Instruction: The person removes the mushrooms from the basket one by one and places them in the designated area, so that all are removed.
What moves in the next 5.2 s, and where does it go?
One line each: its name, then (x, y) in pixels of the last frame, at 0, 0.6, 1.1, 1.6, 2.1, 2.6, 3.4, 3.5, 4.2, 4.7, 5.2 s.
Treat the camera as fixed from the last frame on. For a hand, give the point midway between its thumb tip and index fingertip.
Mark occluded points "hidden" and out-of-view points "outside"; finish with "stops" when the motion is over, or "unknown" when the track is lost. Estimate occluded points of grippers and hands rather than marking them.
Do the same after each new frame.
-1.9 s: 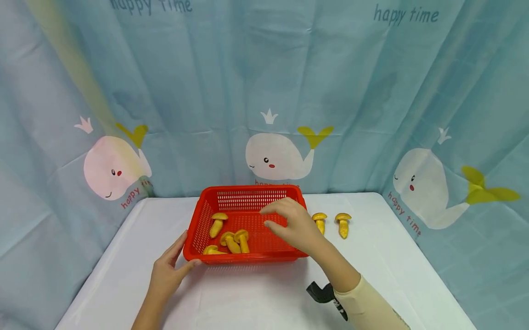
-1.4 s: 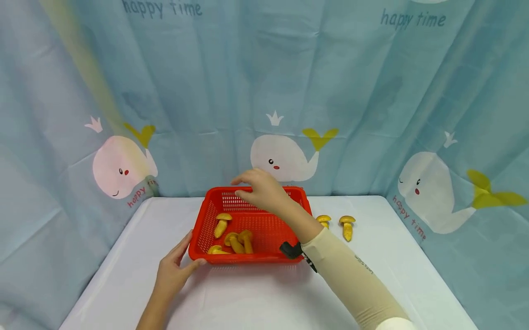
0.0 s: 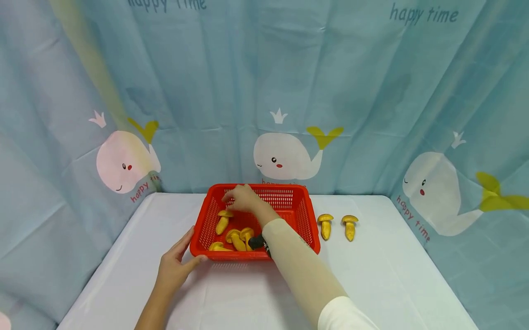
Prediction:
yellow toy mushroom: (223, 222) (223, 221) (223, 221) (224, 219) (219, 208) (225, 211) (253, 211) (260, 212) (287, 217) (302, 221) (321, 230)
right hand: (218, 206) (217, 213) (217, 215) (218, 214) (215, 202) (219, 203) (247, 202) (254, 201) (282, 206) (299, 210) (317, 218)

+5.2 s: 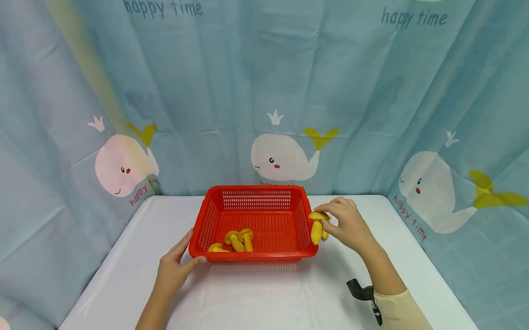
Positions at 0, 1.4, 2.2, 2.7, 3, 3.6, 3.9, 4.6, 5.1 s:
yellow toy mushroom: (317, 228) (360, 229) (373, 229) (371, 224) (372, 224) (370, 224) (370, 227) stops
right hand: (314, 218) (357, 220) (370, 219) (369, 218) (369, 218) (367, 218) (367, 220) (369, 222) (366, 218)

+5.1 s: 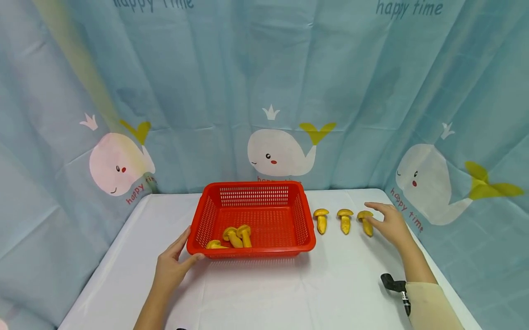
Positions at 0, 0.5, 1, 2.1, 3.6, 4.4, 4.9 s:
right hand: (363, 212) (354, 210) (338, 207) (274, 197) (231, 218) (236, 229) (237, 229)

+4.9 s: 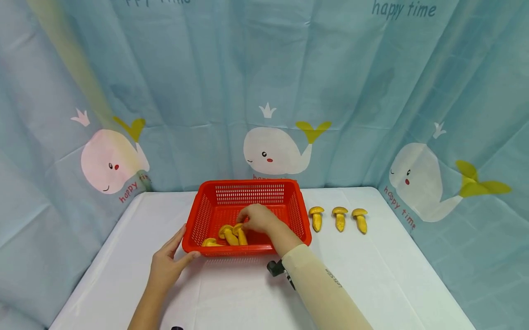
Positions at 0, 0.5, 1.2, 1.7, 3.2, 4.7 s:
yellow toy mushroom: (241, 234) (238, 229) (249, 224) (266, 229) (318, 231) (324, 243)
right hand: (233, 227) (232, 217) (247, 210) (266, 215) (317, 218) (320, 232)

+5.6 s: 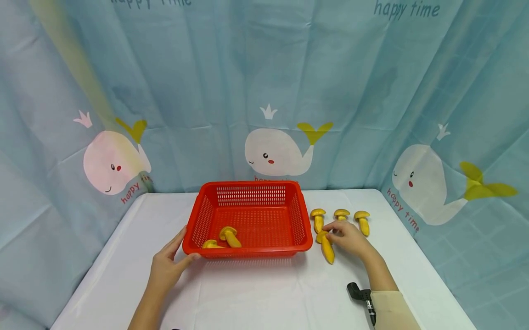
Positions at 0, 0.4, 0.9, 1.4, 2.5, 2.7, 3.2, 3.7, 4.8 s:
right hand: (321, 235) (322, 230) (320, 220) (290, 214) (220, 206) (214, 209) (213, 219) (218, 227) (220, 232)

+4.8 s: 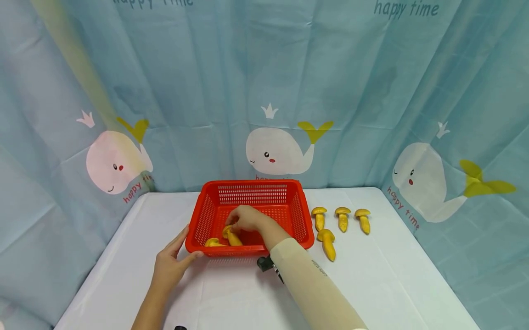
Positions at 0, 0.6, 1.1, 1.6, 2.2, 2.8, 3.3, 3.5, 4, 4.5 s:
yellow toy mushroom: (232, 236) (227, 228) (226, 222) (236, 225) (258, 227) (289, 231) (306, 233) (314, 233) (321, 232) (331, 231)
right hand: (222, 230) (217, 217) (216, 210) (228, 211) (252, 213) (285, 218) (303, 221) (311, 220) (320, 220) (329, 219)

